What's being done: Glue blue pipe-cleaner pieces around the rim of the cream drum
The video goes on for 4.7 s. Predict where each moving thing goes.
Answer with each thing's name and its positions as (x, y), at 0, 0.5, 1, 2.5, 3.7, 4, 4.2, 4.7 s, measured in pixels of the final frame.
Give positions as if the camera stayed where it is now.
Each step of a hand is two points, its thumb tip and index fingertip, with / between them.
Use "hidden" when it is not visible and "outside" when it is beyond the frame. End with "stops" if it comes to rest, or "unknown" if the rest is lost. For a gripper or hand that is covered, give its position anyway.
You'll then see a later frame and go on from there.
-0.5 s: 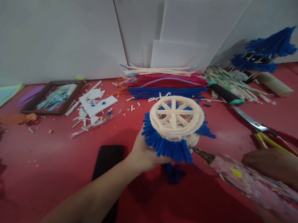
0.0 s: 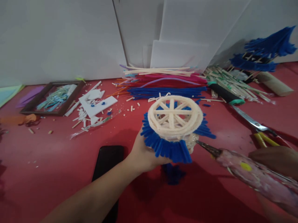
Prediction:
cream pipe-cleaner drum with blue fringe: (175, 124) (146, 111) (148, 112) (159, 119) (139, 110) (146, 112) (142, 112) (160, 123)
pink hot glue gun: hidden (231, 156) (220, 148) stops
short blue pipe-cleaner piece: hidden hidden hidden (186, 133) (160, 112) (168, 117) (165, 117) (188, 132)
short blue pipe-cleaner piece: hidden hidden hidden hidden hidden hidden (169, 143) (188, 138)
left hand: (191, 171)/(162, 148) (166, 126)/(155, 114) (169, 128)/(157, 110) (185, 145)/(162, 107) (164, 123)/(152, 113) (170, 126)/(157, 114) (167, 127)/(152, 110) (171, 140)/(149, 109)

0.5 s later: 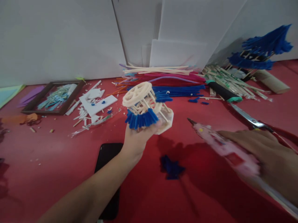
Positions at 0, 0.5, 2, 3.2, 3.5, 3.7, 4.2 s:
cream pipe-cleaner drum with blue fringe: (145, 108) (147, 109) (158, 116) (139, 108) (145, 109) (141, 109) (158, 120)
pink hot glue gun: (227, 151) (215, 142) stops
short blue pipe-cleaner piece: hidden hidden (183, 129) (159, 110) (167, 114) (164, 114) (185, 128)
short blue pipe-cleaner piece: hidden hidden hidden hidden hidden (168, 140) (186, 133)
left hand: (164, 122)/(154, 112) (167, 124)/(156, 108) (182, 140)/(160, 104) (162, 120)/(151, 110) (168, 122)/(156, 111) (165, 123)/(151, 108) (170, 135)/(149, 106)
right hand: (226, 155)/(216, 139) (195, 149)/(184, 146) (195, 135)/(188, 135) (173, 144)/(167, 149) (166, 149)/(166, 154) (178, 136)/(171, 142) (201, 132)/(189, 130)

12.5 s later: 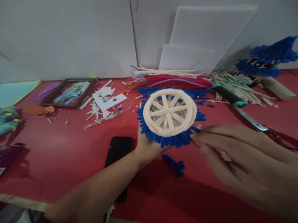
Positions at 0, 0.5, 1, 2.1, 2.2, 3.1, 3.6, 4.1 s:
cream pipe-cleaner drum with blue fringe: (169, 116) (147, 103) (151, 104) (166, 115) (167, 115) (167, 115) (170, 115) (171, 116)
short blue pipe-cleaner piece: (196, 129) (168, 106) (174, 109) hidden hidden hidden hidden hidden
short blue pipe-cleaner piece: (189, 133) (169, 111) (174, 115) hidden hidden hidden hidden hidden
left hand: (174, 143)/(162, 121) (175, 115)/(157, 98) (173, 118)/(163, 103) (188, 138)/(172, 111) (184, 138)/(171, 115) (191, 141)/(178, 108) (194, 142)/(179, 106) (197, 144)/(178, 104)
right hand: (203, 140)/(192, 138) (186, 146)/(177, 149) unknown

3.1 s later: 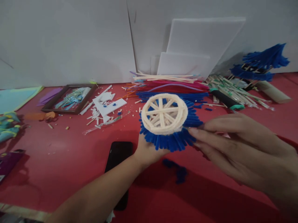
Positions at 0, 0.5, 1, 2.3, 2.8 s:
cream pipe-cleaner drum with blue fringe: (165, 119) (168, 119) (169, 120) (144, 107) (151, 111)
short blue pipe-cleaner piece: hidden hidden hidden (172, 164) (178, 158)
left hand: (189, 145)/(176, 113) (192, 145)/(177, 111) (195, 148)/(175, 109) (163, 116)/(153, 109) (175, 129)/(160, 113)
right hand: (199, 138)/(191, 136) (203, 142)/(197, 146) (209, 149)/(192, 143) (178, 163)/(177, 165) (186, 155)/(184, 161)

